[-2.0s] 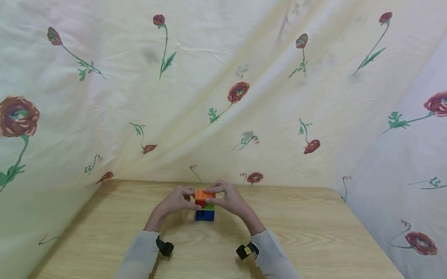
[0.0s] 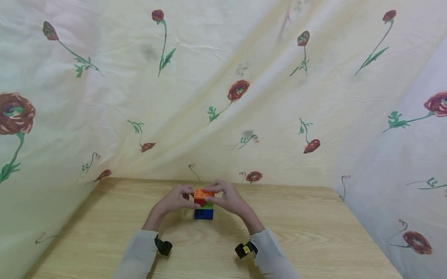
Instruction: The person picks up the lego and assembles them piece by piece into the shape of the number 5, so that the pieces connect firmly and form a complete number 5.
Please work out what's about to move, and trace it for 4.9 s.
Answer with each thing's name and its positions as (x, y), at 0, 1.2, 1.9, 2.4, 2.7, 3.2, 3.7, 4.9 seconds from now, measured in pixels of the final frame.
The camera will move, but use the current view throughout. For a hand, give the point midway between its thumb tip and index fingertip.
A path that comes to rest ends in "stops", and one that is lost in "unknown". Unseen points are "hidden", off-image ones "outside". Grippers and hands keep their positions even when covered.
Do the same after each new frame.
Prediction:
right hand: (211, 195) (211, 195) (211, 195) (210, 195) (211, 195) (211, 195) (212, 196) (222, 208)

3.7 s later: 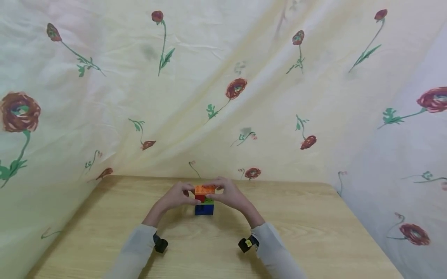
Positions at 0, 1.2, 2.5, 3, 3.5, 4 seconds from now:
multicolored lego number 5 assembly: (205, 201) (205, 200) (210, 197) (217, 194) (219, 196) (217, 200)
left hand: (208, 200) (204, 196) (209, 189) (215, 184) (217, 186) (217, 191)
right hand: (212, 191) (221, 203) (226, 199) (233, 195) (235, 199) (234, 204)

